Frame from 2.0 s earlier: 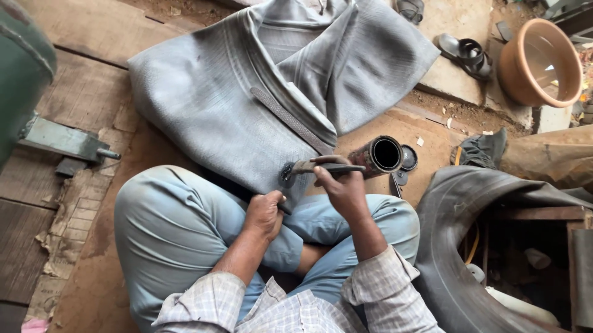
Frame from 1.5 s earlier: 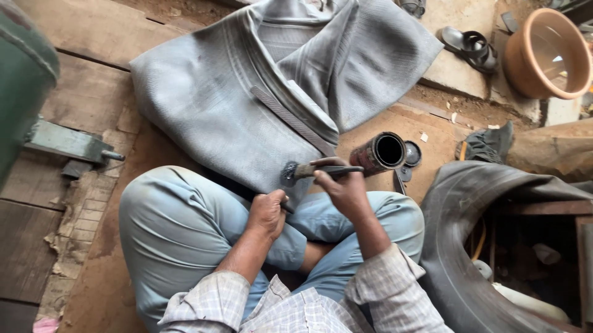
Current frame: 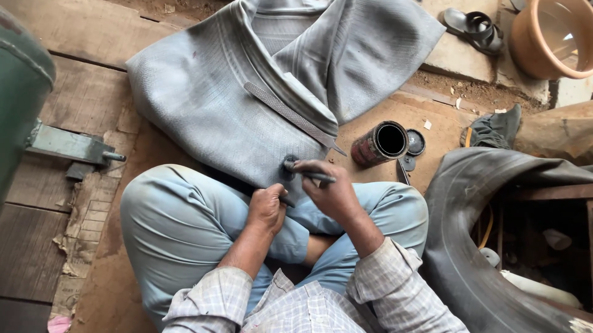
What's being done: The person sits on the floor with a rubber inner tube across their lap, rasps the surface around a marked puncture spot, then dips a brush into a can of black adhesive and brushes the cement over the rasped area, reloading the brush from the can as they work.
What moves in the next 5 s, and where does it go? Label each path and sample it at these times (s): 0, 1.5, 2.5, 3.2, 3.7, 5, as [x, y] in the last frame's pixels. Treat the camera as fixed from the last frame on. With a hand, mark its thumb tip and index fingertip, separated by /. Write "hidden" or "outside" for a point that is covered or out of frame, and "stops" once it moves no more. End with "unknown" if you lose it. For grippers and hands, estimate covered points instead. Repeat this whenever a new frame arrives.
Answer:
black-handled paintbrush: [309, 172] [306, 173] [310, 172] [315, 161] [316, 170] [313, 168]
right hand: [303, 179]/[296, 167] [301, 178]/[293, 168] [300, 181]/[294, 170] [303, 163]/[304, 157] [305, 171]/[306, 165] [306, 171]/[305, 163]

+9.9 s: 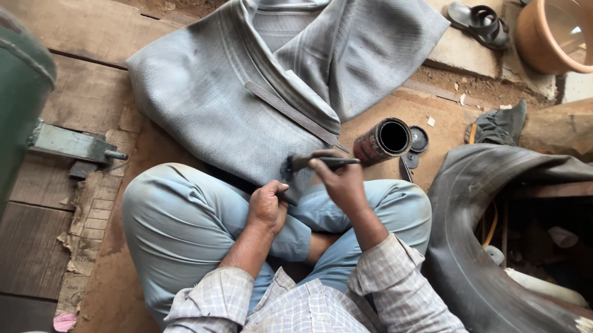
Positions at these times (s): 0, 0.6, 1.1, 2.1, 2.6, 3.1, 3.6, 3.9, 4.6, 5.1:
black-handled paintbrush: [323, 162] [324, 156] [321, 157] [319, 173] [314, 170] [316, 181] [326, 166] [326, 170] [326, 161] [321, 170]
left hand: [283, 184]/[284, 185] [282, 184]/[284, 183] [282, 184]/[284, 183] [265, 168]/[278, 163] stops
right hand: [311, 164]/[311, 157] [310, 155]/[312, 152] [311, 158]/[316, 152] [310, 177]/[308, 165] [305, 179]/[304, 166] [306, 185]/[304, 173] [311, 170]/[312, 160] [315, 171]/[316, 163] [315, 162]/[316, 154] [310, 167]/[312, 165]

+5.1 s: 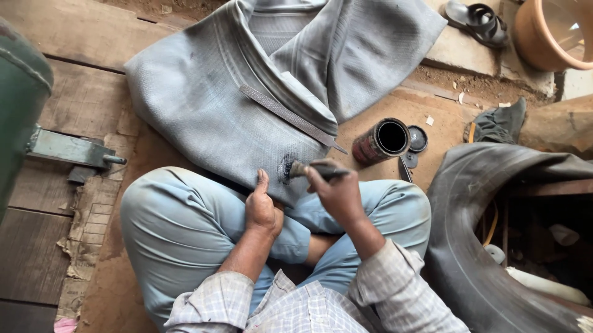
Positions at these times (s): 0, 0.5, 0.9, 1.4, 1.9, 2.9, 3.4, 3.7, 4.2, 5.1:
black-handled paintbrush: [319, 171] [324, 166] [310, 170] [318, 157] [318, 154] [304, 190] [310, 183] [303, 182] [309, 173] [320, 173]
right hand: [307, 169]/[309, 167] [311, 166]/[311, 168] [297, 170]/[299, 167] [304, 159]/[305, 155] [303, 157]/[303, 154] [300, 190]/[294, 179] [301, 189]/[298, 178] [297, 186]/[295, 176] [299, 178]/[298, 168] [315, 173]/[315, 164]

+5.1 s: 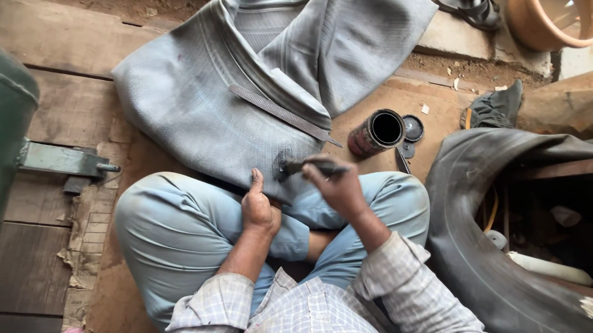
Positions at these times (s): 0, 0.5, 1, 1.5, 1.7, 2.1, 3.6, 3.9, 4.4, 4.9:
black-handled paintbrush: [314, 167] [319, 171] [320, 168] [432, 126] [415, 130] [388, 129] [404, 143] [403, 147] [427, 140] [438, 137]
right hand: [309, 167]/[309, 159] [312, 169]/[312, 162] [312, 165]/[312, 159] [424, 121]/[425, 119] [423, 124]/[418, 122] [380, 129]/[389, 127] [407, 149]/[410, 140] [404, 153]/[408, 143] [440, 152]/[438, 144] [463, 151]/[451, 146]

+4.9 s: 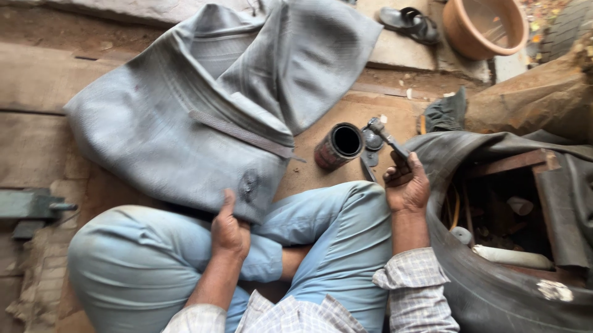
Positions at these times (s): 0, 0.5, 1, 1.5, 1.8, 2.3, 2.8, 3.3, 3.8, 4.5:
black-handled paintbrush: [392, 143] [303, 181] [293, 189] [294, 178] [362, 146] [357, 151] [366, 147] [357, 152] [302, 186] [277, 189]
right hand: [415, 154]/[405, 151] [320, 182]/[316, 179] [302, 190]/[301, 184] [308, 182]/[306, 172] [375, 149]/[372, 146] [371, 151]/[365, 153] [395, 152]/[377, 153] [376, 150]/[365, 153] [307, 192]/[306, 180] [276, 196]/[277, 185]

